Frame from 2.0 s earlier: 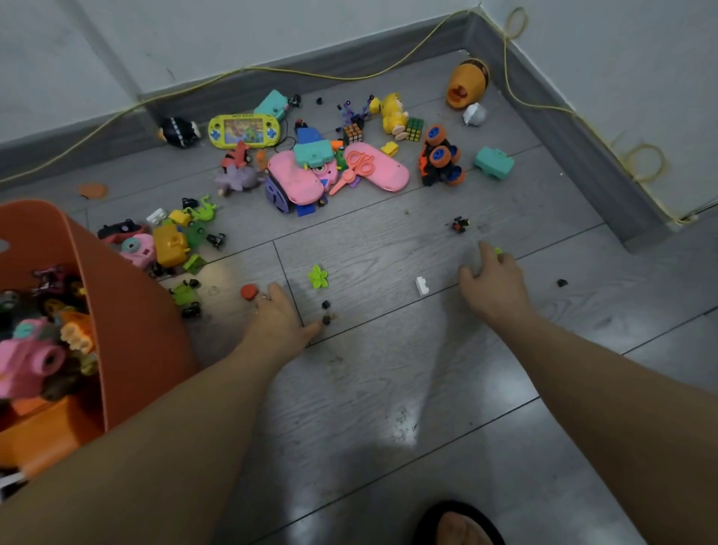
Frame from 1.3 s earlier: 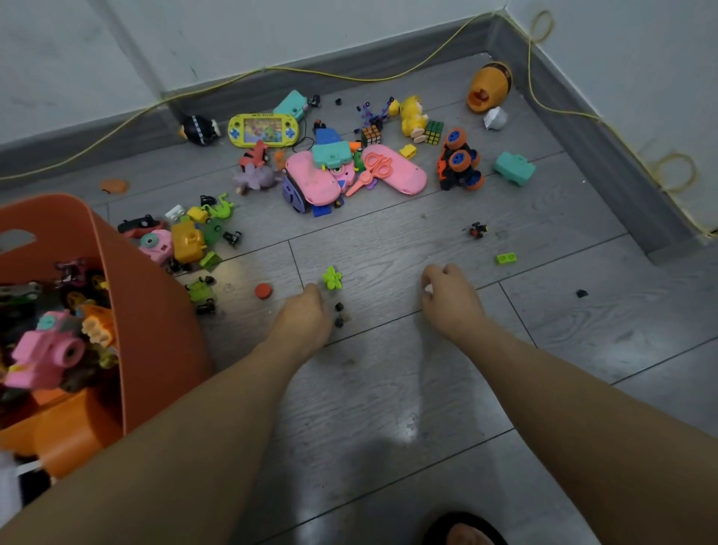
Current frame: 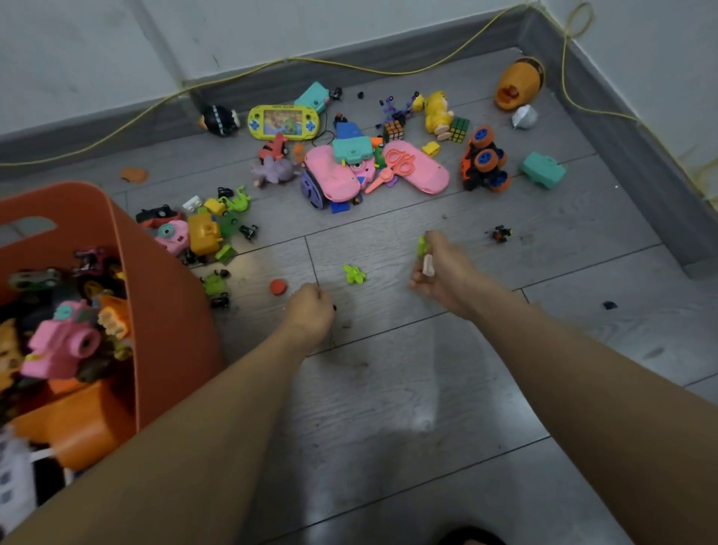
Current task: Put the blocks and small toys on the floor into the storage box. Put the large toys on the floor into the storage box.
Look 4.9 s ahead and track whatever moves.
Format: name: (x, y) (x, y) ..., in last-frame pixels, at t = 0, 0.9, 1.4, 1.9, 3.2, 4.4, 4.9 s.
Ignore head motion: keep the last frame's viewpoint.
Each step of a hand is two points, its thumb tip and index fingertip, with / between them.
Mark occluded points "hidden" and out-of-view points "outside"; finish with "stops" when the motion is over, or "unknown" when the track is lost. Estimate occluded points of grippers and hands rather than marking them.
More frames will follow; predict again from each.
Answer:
small white block: (429, 265) (391, 276) (369, 282) (363, 280) hidden hidden hidden
small red disc: (278, 287) (280, 282) (301, 271) hidden hidden hidden hidden
pink oval case with toy scissors: (416, 167) (416, 167) (416, 167) (416, 167) hidden (395, 164) (391, 200)
left hand: (320, 295)/(325, 300) (277, 278)/(262, 287) (277, 294)/(263, 281) (301, 280)/(304, 255) (55, 130)/(81, 146) (367, 186)/(322, 154) (357, 206)/(310, 150)
right hand: (424, 239)/(419, 256) (342, 271)/(352, 264) (347, 244)/(340, 260) (352, 240)/(346, 255) (216, 156)/(235, 162) (373, 183)/(398, 156) (359, 195)/(383, 159)

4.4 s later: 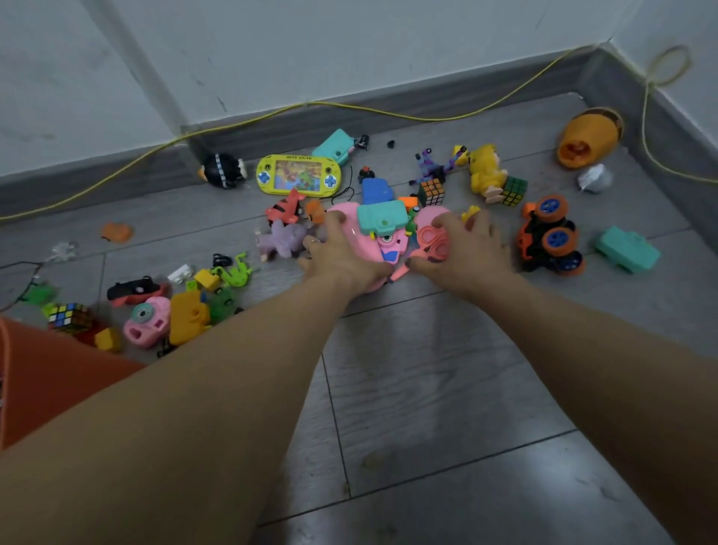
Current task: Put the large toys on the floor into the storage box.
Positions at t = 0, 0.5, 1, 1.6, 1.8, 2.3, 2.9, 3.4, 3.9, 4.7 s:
pink toy with purple wheel: (357, 234) (352, 254) (305, 264) outside outside outside stops
pink oval case with toy scissors: (433, 230) (426, 275) (415, 310) outside outside outside stops
orange monster truck: (550, 236) (550, 236) (550, 236) (550, 236) (550, 236) (550, 236) (550, 236) (539, 250) (569, 281) (568, 299)
blue square block: (364, 326) (364, 326) (364, 326) (364, 326) (364, 326) (364, 326) (396, 312) (416, 303) (434, 315) (441, 324)
teal toy camera: (383, 217) (376, 219) (351, 229) stops
left hand: (399, 265)/(344, 221) (387, 294)/(330, 219) (337, 319)/(278, 221) outside outside outside (420, 351)/(409, 286) (414, 322)/(403, 295) (428, 323)/(425, 291) (432, 332)/(428, 310)
right hand: (407, 259)/(438, 224) (389, 275)/(419, 227) (374, 299)/(398, 278) outside outside (197, 292)/(239, 302) (510, 304)/(536, 232) (511, 282)/(530, 264) (534, 305)/(579, 283) (535, 329)/(570, 310)

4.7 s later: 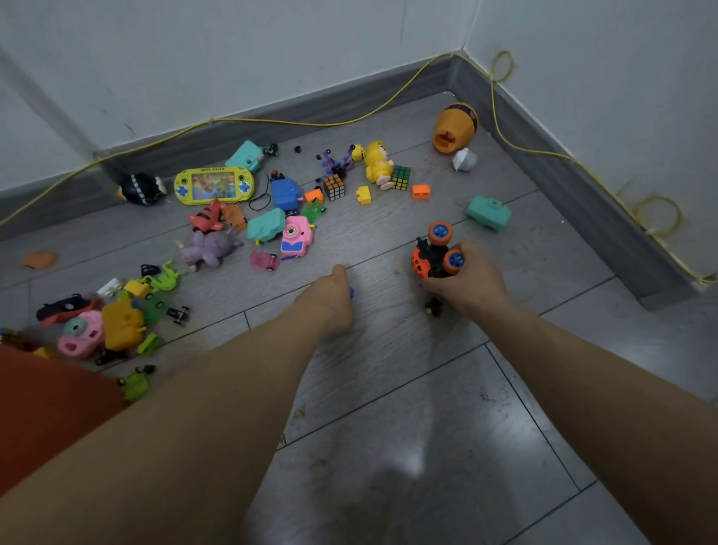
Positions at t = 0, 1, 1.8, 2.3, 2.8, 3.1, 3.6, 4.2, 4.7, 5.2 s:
orange monster truck: (436, 254) (410, 277) hidden outside stops
blue square block: (351, 293) (382, 320) outside hidden hidden hidden hidden hidden hidden hidden
small black and red figure: (434, 306) (397, 350) hidden hidden hidden hidden hidden hidden hidden hidden
pink toy camera with blue bow: (296, 236) (296, 236) (296, 236) (296, 236) (296, 236) (296, 236) (294, 222) (349, 260) (404, 321) (433, 348)
teal toy camera: (489, 212) (489, 212) (489, 212) (489, 212) (489, 212) (489, 212) (483, 206) (426, 255) (462, 285) (460, 316)
teal toy camera: (266, 225) (266, 225) (266, 225) (266, 225) (266, 225) (266, 225) (266, 225) (286, 225) (342, 281) (406, 344)
left hand: (342, 300)/(339, 283) (393, 332)/(392, 324) outside outside (222, 269)/(221, 271) (352, 280)/(331, 244) (343, 261)/(307, 208) (357, 264)/(336, 216) (409, 341)/(398, 296) (417, 373)/(408, 308)
right hand: (419, 282)/(444, 263) (383, 290)/(408, 288) outside outside (291, 266)/(316, 243) (413, 286)/(430, 244) (454, 230)/(471, 197) (418, 258)/(426, 241) (463, 279)/(470, 274) (557, 349)/(578, 347)

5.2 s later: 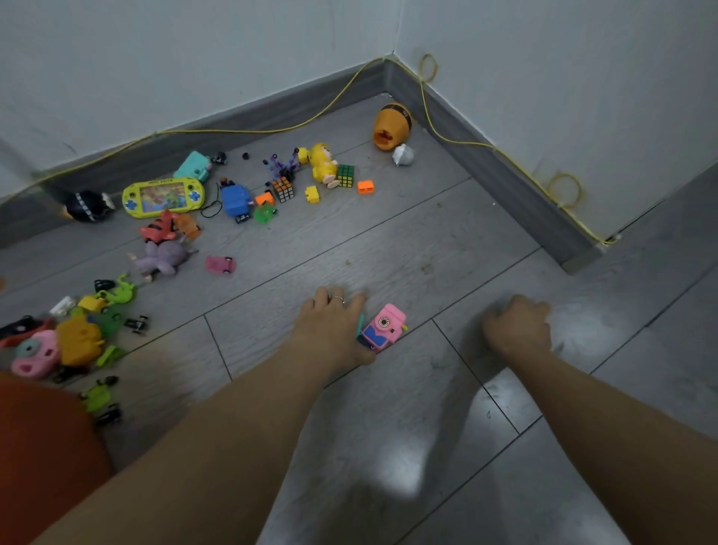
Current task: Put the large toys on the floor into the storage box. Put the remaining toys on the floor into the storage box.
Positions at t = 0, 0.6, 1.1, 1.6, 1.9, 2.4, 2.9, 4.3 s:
pink toy camera with blue bow: (385, 327) (379, 328) (313, 348) (291, 349) (284, 354) (52, 258) outside hidden
teal toy camera: (405, 295) (406, 329) (337, 348) (325, 348) (308, 376) (76, 285) outside hidden
teal toy camera: (361, 327) (323, 305) (240, 281) (252, 289) (262, 381) (50, 296) outside outside
small translucent pink car: (220, 264) (220, 264) (219, 264) (257, 287) hidden hidden hidden hidden
left hand: (371, 351)/(359, 294) (332, 309)/(306, 297) (248, 284)/(227, 259) (254, 289)/(244, 285) (276, 348)/(274, 350) (37, 216)/(53, 248) outside (108, 256)/(60, 255)
right hand: (494, 315)/(513, 312) (394, 308)/(398, 304) (323, 314)/(319, 318) (312, 319)/(310, 323) (286, 361)/(287, 349) (63, 266)/(56, 251) outside (152, 277)/(137, 212)

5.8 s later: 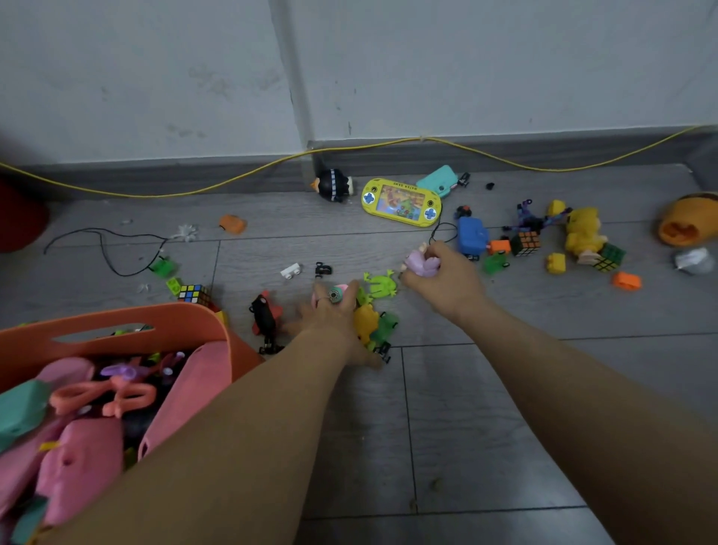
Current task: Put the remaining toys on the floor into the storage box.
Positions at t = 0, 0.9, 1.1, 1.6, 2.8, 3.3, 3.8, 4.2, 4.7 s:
orange storage box: (107, 405) (107, 405) (107, 405) (107, 405) (172, 457) (108, 379) stops
purple toy animal: (422, 263) (427, 271) (412, 225) outside (50, 529) stops
small translucent orange car: hidden hidden hidden (3, 310) (155, 368) stops
pink toy camera with teal lens: (334, 296) (390, 320) (371, 284) outside outside stops
yellow toy camera: (366, 323) hidden hidden outside outside stops
green toy frog: (381, 285) (381, 285) (381, 285) (381, 285) (381, 285) (381, 285) (381, 285) (381, 285) (409, 284)
yellow block: (468, 359) (468, 359) (468, 359) (468, 359) hidden hidden hidden (433, 333) (419, 306)
small translucent green car: (385, 328) (437, 411) (437, 411) (437, 411) (437, 411) (437, 411) hidden hidden hidden
left hand: (382, 363)/(356, 279) (392, 342)/(388, 309) (377, 311)/(369, 270) outside (11, 270)/(12, 239) (393, 363)/(374, 309) (375, 390)/(377, 355) (379, 314)/(372, 293) (401, 301)/(394, 272)
right hand: (402, 272)/(419, 270) (403, 276)/(419, 279) (381, 232)/(397, 245) outside (107, 288)/(84, 261) (433, 354)/(466, 316) (424, 398)/(441, 354) (429, 342)/(434, 328) (413, 311)/(418, 290)

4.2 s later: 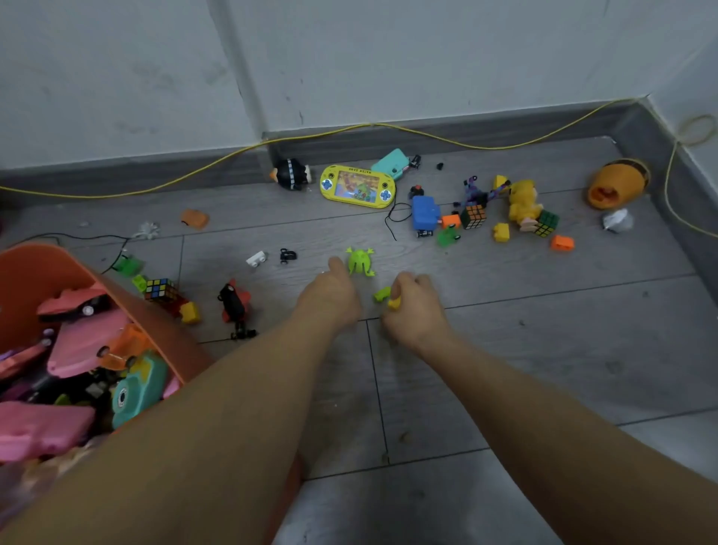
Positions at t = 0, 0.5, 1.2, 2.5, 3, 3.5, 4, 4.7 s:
green toy frog: (360, 262) (365, 264) (321, 209) outside hidden hidden hidden hidden
yellow block: (394, 303) (381, 281) (383, 223) (12, 436) hidden hidden hidden hidden
small translucent green car: hidden hidden (369, 257) (121, 383) (121, 383) hidden hidden hidden
yellow handheld game toy: (357, 187) (357, 187) (357, 187) (357, 187) (357, 187) (357, 187) (358, 186) (347, 212)
blue toy with black cord: (424, 212) (424, 212) (424, 212) (424, 212) (424, 212) (424, 212) (420, 222) (433, 230)
small puzzle cube: (472, 216) (472, 216) (472, 216) (472, 216) (472, 216) (472, 216) (465, 214) (455, 213)
left hand: (341, 290)/(334, 272) (363, 278)/(355, 252) (335, 223)/(301, 205) (6, 247)/(60, 237) (217, 189)/(232, 183) (364, 241)/(348, 183) (374, 231)/(370, 164) (386, 232)/(384, 206)
right hand: (390, 311)/(394, 299) (375, 285)/(378, 266) (362, 227)/(369, 221) (13, 333)/(24, 344) (324, 227)/(323, 208) (408, 241)/(434, 202) (407, 217)/(422, 201) (428, 234)/(440, 219)

